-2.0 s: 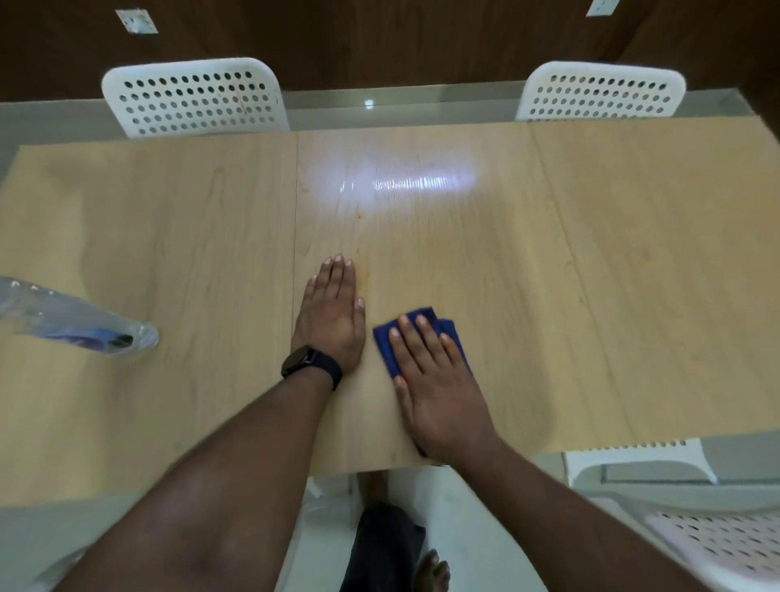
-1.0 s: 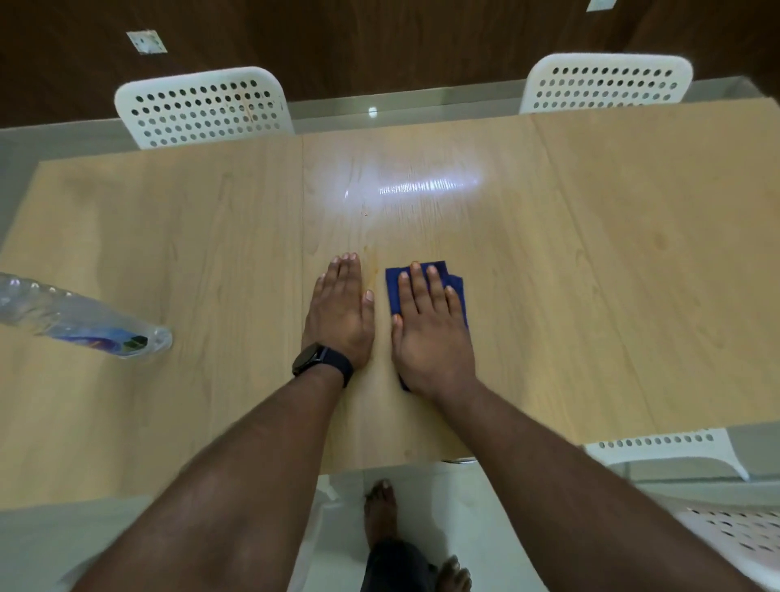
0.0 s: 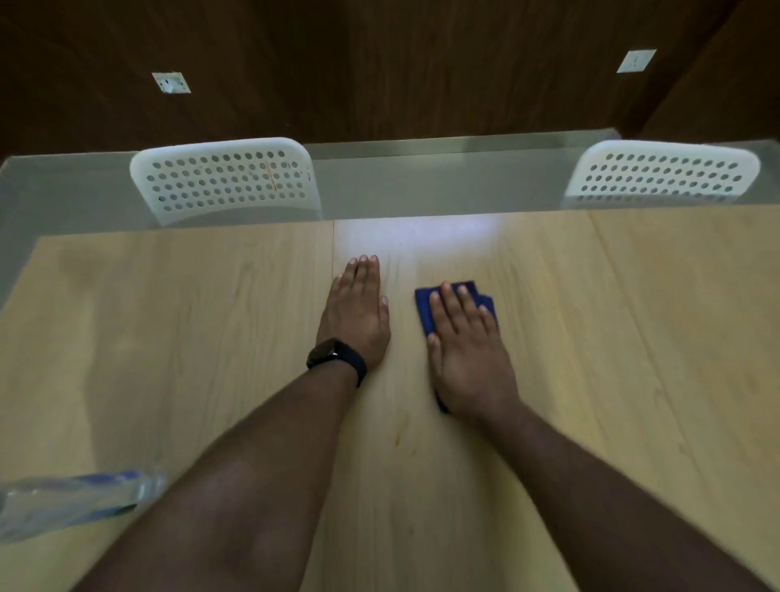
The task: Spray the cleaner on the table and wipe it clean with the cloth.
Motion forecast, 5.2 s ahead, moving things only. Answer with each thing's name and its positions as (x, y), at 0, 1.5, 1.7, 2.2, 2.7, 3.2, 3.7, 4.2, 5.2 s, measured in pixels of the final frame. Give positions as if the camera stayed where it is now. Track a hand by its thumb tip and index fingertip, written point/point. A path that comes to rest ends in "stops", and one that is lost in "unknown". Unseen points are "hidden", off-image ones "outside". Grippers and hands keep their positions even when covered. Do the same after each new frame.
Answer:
folded blue cloth: (458, 334) (411, 308) (383, 259) (383, 301) (375, 263) (364, 249) (368, 275) (364, 334) (361, 575)
left hand: (379, 295)/(367, 256) (429, 307)/(404, 264) (400, 252)/(379, 217) (407, 294)/(384, 254) (399, 254)/(376, 220) (383, 238)/(363, 207) (389, 267)/(370, 228) (386, 325)/(364, 283) (392, 564)/(354, 494)
right hand: (435, 334)/(441, 293) (459, 300)/(452, 271) (440, 300)/(439, 267) (429, 288)/(436, 260) (421, 285)/(426, 255) (419, 285)/(425, 256) (419, 285)/(426, 257) (423, 295)/(425, 266) (475, 494)/(471, 442)

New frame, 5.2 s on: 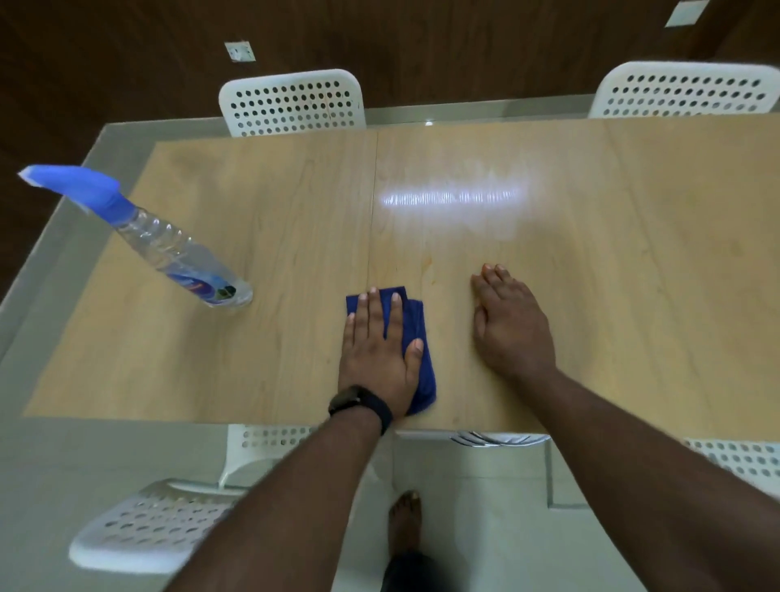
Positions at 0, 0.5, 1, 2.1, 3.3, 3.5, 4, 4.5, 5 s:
folded blue cloth: (390, 349) (443, 291) (419, 216) (468, 270) (441, 368) (489, 323) (471, 327) (551, 358) (542, 288)
left hand: (413, 340)/(387, 297) (462, 283)/(451, 241) (439, 205)/(423, 175) (491, 263)/(487, 224) (468, 359)/(443, 314) (518, 316)/(495, 274) (500, 320)/(481, 276) (591, 351)/(570, 302) (590, 278)/(555, 244)
right hand: (480, 302)/(480, 273) (487, 303)/(489, 272) (490, 295)/(496, 263) (523, 250)/(526, 225) (552, 313)/(551, 285) (559, 314)/(558, 283) (564, 317)/(562, 283) (635, 304)/(626, 275) (669, 320)/(653, 285)

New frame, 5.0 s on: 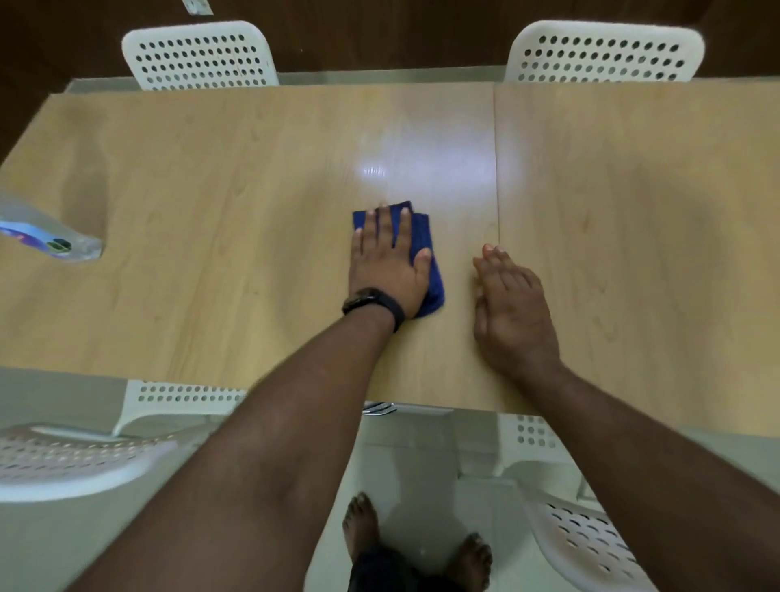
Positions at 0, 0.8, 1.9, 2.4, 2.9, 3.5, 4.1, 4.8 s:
folded blue cloth: (397, 259) (435, 284) (462, 332) (459, 308) stops
clear spray bottle with blue nozzle: (34, 232) (34, 232) (34, 232) (34, 232) (34, 232) (67, 207) (365, 229) (661, 247)
left hand: (422, 249)/(397, 212) (462, 276)/(442, 233) (483, 328)/(470, 272) (256, 307)/(228, 262) (101, 307)/(34, 276) (103, 311)/(44, 285) (345, 313)/(326, 264) (580, 308)/(570, 243)
right hand: (483, 294)/(481, 259) (526, 281)/(522, 245) (516, 278)/(514, 253) (264, 273)/(275, 251) (31, 257)/(52, 220) outside/(15, 221) (327, 262)/(344, 242) (676, 269)/(705, 247)

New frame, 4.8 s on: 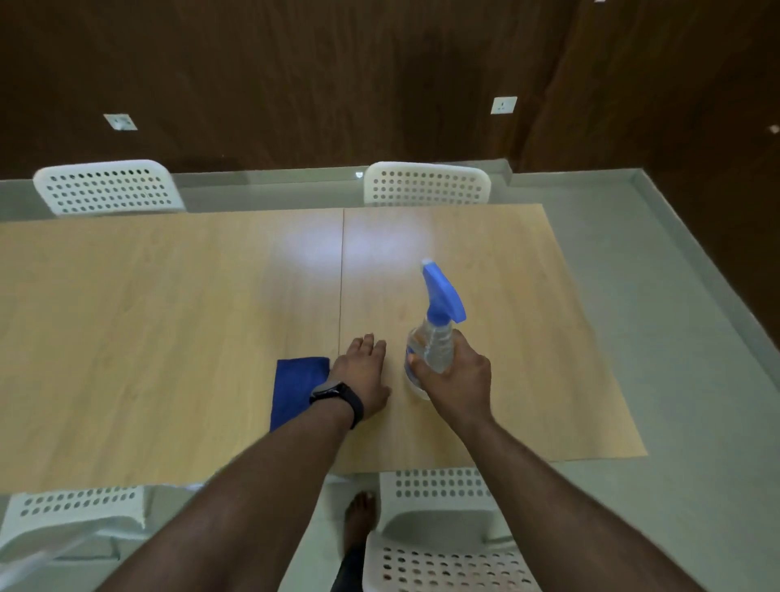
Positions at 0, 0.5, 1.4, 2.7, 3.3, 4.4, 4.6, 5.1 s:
clear spray bottle with blue nozzle: (435, 333) (417, 314) (396, 270) (528, 259) (596, 326) (622, 532) (552, 510) (446, 460)
left hand: (388, 382)/(380, 333) (383, 335)/(384, 294) (387, 301)/(373, 244) (493, 319)/(485, 264) (502, 304)/(513, 282) (509, 439)/(491, 382) (463, 437)/(437, 374) (386, 415)/(358, 347)
right hand: (411, 357)/(430, 340) (391, 278)/(396, 257) (365, 223)/(368, 228) (510, 216)/(511, 220) (577, 278)/(575, 280) (574, 459)/(569, 470) (503, 450)/(503, 456) (397, 410)/(401, 416)

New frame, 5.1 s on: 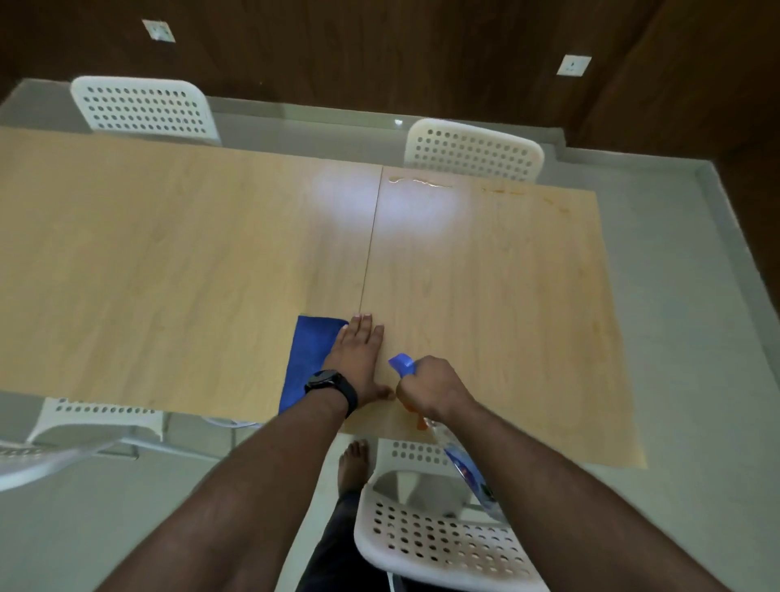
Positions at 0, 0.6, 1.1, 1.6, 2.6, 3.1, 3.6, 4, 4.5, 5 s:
folded blue cloth: (312, 364) (312, 364) (312, 364) (312, 364) (312, 364) (312, 364) (325, 368) stops
clear spray bottle with blue nozzle: (446, 439) (428, 298) (496, 289) (526, 343) (572, 457) (513, 462) (408, 318) (335, 246) (312, 245) (314, 245)
left hand: (395, 387)/(377, 316) (405, 310)/(390, 248) (450, 307)/(447, 248) (466, 341)/(451, 274) (498, 409)/(477, 333) (453, 410)/(435, 345) (338, 356)/(333, 315) (323, 362)/(320, 327) (327, 361)/(321, 324) (334, 363)/(321, 330)
right hand: (408, 386)/(411, 392) (405, 244)/(404, 254) (491, 236)/(488, 245) (510, 289)/(505, 296) (552, 390)/(545, 391) (482, 397)/(477, 400) (389, 290)/(380, 283) (328, 237)/(316, 220) (298, 239)/(285, 212) (380, 334)/(375, 296)

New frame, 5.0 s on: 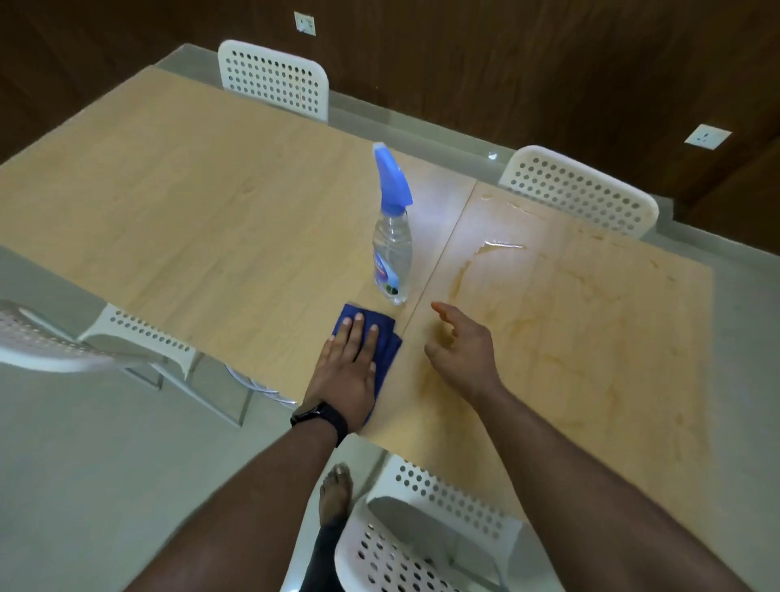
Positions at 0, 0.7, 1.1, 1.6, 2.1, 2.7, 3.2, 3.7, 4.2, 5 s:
folded blue cloth: (360, 360) (355, 355) (367, 378) (366, 408) (398, 435) (414, 445) (355, 422) (468, 491) (407, 458) (487, 495)
left hand: (371, 359)/(368, 321) (374, 366)/(367, 328) (394, 398)/(374, 362) (424, 424)/(393, 393) (467, 453)/(416, 435) (477, 455)/(432, 447) (428, 435)/(386, 433) (570, 509)/(524, 507) (510, 475)/(463, 475) (618, 531)/(567, 532)
right hand: (428, 344)/(434, 303) (441, 365)/(435, 339) (442, 369)/(433, 344) (443, 375)/(428, 350) (442, 393)/(419, 377) (440, 400)/(417, 374) (446, 403)/(419, 387) (540, 444)/(502, 422) stops

